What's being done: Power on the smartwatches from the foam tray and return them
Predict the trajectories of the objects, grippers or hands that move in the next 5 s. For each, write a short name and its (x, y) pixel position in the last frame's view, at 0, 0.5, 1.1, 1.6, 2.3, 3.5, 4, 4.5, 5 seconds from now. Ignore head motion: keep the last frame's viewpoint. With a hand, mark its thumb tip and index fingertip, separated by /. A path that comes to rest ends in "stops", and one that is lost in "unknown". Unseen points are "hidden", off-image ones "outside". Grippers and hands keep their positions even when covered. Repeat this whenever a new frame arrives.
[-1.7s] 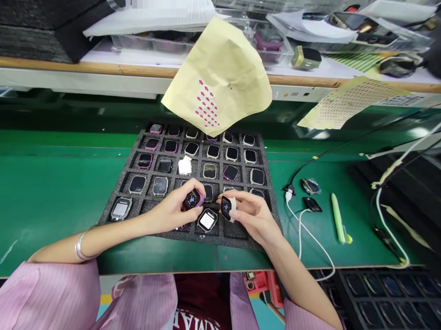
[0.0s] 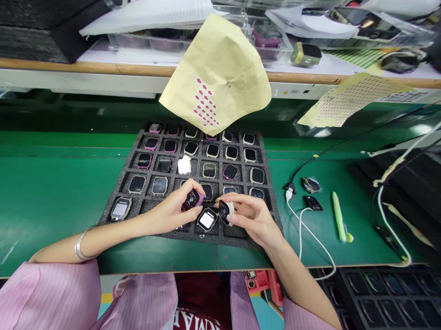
purple smartwatch: (192, 199) (198, 195) (199, 199) (199, 202) (150, 212) (141, 215) stops
silver smartwatch: (226, 212) (227, 201) (227, 201) (225, 202) (226, 204) (231, 181) (217, 184) (213, 187) (215, 188)
silver smartwatch: (136, 184) (136, 184) (136, 184) (136, 184) (136, 184) (144, 166) (160, 172) (162, 174) (162, 176)
left hand: (200, 206)/(203, 198) (200, 195)/(204, 185) (197, 203)/(208, 189) (204, 204)/(209, 193) (154, 221)/(159, 202) (151, 159)/(161, 152) (173, 176)/(177, 163) (173, 180)/(179, 163) (173, 182)/(180, 165)
right hand: (227, 217)/(224, 200) (234, 196)/(224, 182) (231, 202)/(227, 181) (232, 201)/(226, 180) (232, 201)/(219, 189) (237, 177)/(229, 165) (223, 178)/(211, 167) (218, 183)/(209, 170) (219, 185)/(210, 170)

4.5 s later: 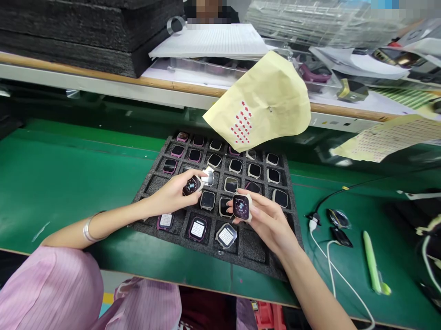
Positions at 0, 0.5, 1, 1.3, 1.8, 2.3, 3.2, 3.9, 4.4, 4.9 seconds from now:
silver smartwatch: (242, 207) (245, 209) (242, 211) (241, 210) (241, 211) (238, 208) (240, 209) (248, 206) (260, 206) (244, 204)
silver smartwatch: (192, 185) (193, 188) (194, 190) (195, 192) (193, 189) (195, 187) (206, 200) (157, 165) (155, 178) (198, 195)
black foam tray: (219, 192) (219, 192) (219, 192) (219, 192) (219, 192) (219, 192) (219, 192) (218, 193) (227, 197) (228, 196)
left hand: (200, 192)/(207, 177) (201, 195)/(209, 179) (202, 196)/(211, 179) (201, 198)/(212, 184) (200, 196)/(211, 180) (205, 199)/(209, 174) (204, 205)/(215, 189) (165, 163)/(163, 152) (167, 181)/(159, 165) (207, 200)/(208, 185)
right hand: (249, 205)/(238, 189) (250, 207)/(240, 190) (248, 211)/(238, 193) (247, 209)/(239, 193) (245, 210)/(237, 194) (245, 205)/(234, 190) (244, 208)/(236, 188) (257, 203)/(247, 186) (269, 206)/(260, 189) (252, 200)/(241, 187)

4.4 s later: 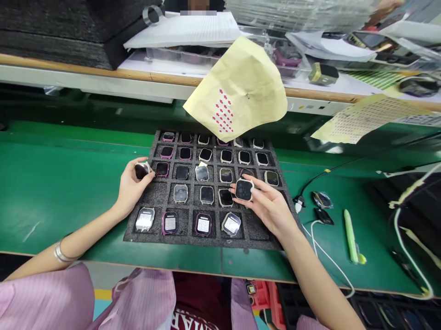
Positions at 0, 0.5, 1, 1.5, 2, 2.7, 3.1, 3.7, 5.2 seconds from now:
silver smartwatch: (244, 190) (228, 188) (226, 188) (225, 189) (226, 189) (226, 192) (228, 193) (223, 194) (223, 193)
silver smartwatch: (143, 171) (184, 183) (186, 183) (185, 183) (186, 184) (188, 185) (188, 186) (188, 185) (195, 193)
left hand: (155, 173)/(147, 158) (194, 188)/(196, 174) (194, 189)/(197, 174) (192, 189)/(196, 176) (193, 191)/(198, 176) (195, 191)/(200, 176) (195, 191)/(200, 177) (198, 195)/(200, 172) (200, 197)/(204, 184)
right hand: (251, 188)/(244, 174) (234, 183)/(224, 172) (231, 186)/(223, 174) (229, 190)/(223, 177) (230, 190)/(225, 178) (230, 192)/(225, 180) (231, 192)/(225, 180) (229, 193)/(221, 182) (230, 190)/(223, 173)

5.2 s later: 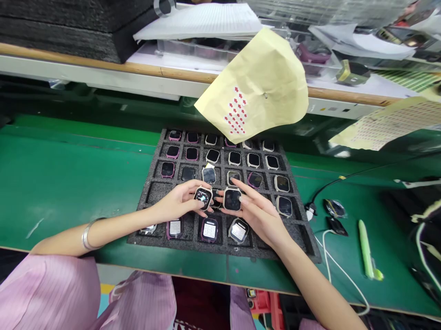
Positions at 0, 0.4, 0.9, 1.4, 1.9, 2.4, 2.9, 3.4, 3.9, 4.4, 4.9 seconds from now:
silver smartwatch: (232, 199) (232, 200) (234, 207) (232, 210) (232, 212) (232, 210) (231, 210) (229, 204) (231, 206) stops
silver smartwatch: (203, 198) (183, 187) (193, 193) (192, 193) (192, 191) (191, 192) (191, 194) (195, 193) (199, 199) stops
left hand: (208, 203)/(212, 189) (191, 202)/(193, 174) (204, 202)/(206, 185) (198, 200)/(206, 187) (196, 200)/(206, 186) (197, 200)/(204, 186) (196, 201)/(205, 189) (203, 202)/(205, 182) (198, 200)/(209, 187) (204, 202)/(211, 188) (202, 205)/(212, 187)
right hand: (240, 197)/(233, 178) (240, 197)/(232, 180) (239, 208)/(231, 192) (237, 210)/(229, 195) (236, 213)/(229, 197) (235, 211)/(229, 196) (234, 211)/(229, 196) (236, 200)/(227, 189) (234, 203)/(227, 186) (232, 204)/(226, 188) (238, 198)/(226, 190)

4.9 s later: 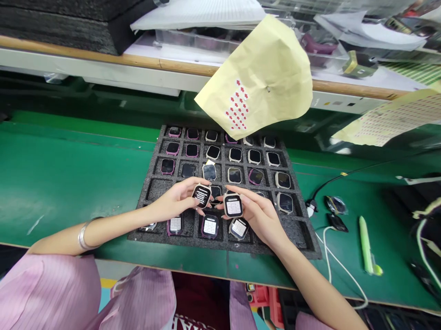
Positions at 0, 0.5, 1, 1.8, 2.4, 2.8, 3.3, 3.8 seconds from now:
silver smartwatch: (233, 205) (234, 205) (265, 230) (275, 235) stops
silver smartwatch: (201, 195) (201, 196) (197, 195) (196, 193) (205, 186) stops
silver smartwatch: (285, 203) (285, 203) (285, 203) (292, 201) (244, 180) (241, 188) (235, 191) (235, 192)
left hand: (203, 202)/(212, 184) (206, 198)/(211, 186) (204, 202)/(209, 184) (210, 202)/(211, 184) (216, 196)/(220, 174) (215, 195)/(220, 175) (210, 196)/(220, 178) (211, 193)/(220, 176)
right hand: (240, 195)/(227, 186) (241, 197)/(228, 185) (261, 236)/(255, 215) (288, 197)/(287, 190) (251, 178)/(239, 158) (246, 190)/(236, 172) (241, 194)/(230, 177) (238, 197)/(228, 177)

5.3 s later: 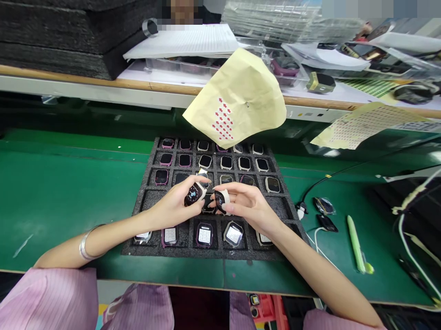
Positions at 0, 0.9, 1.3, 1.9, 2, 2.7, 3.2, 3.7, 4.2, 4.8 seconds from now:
silver smartwatch: (195, 193) (194, 193) (195, 193) (199, 200) (198, 198) (197, 203) stops
silver smartwatch: (221, 201) (221, 198) (226, 195) (226, 201) (225, 201) (225, 203) (228, 209) stops
left hand: (202, 199)/(209, 183) (203, 201)/(208, 182) (198, 192)/(204, 180) (203, 206)/(209, 189) (205, 209)/(208, 190) (206, 212)/(211, 195) (205, 213)/(211, 196) (202, 211)/(211, 197) (201, 210)/(210, 197) (203, 208)/(210, 196)
right hand: (222, 207)/(216, 189) (223, 203)/(216, 186) (230, 190)/(219, 178) (232, 200)/(222, 180) (233, 201)/(223, 181) (231, 199)/(220, 186) (233, 214)/(224, 195) (232, 217)/(221, 196) stops

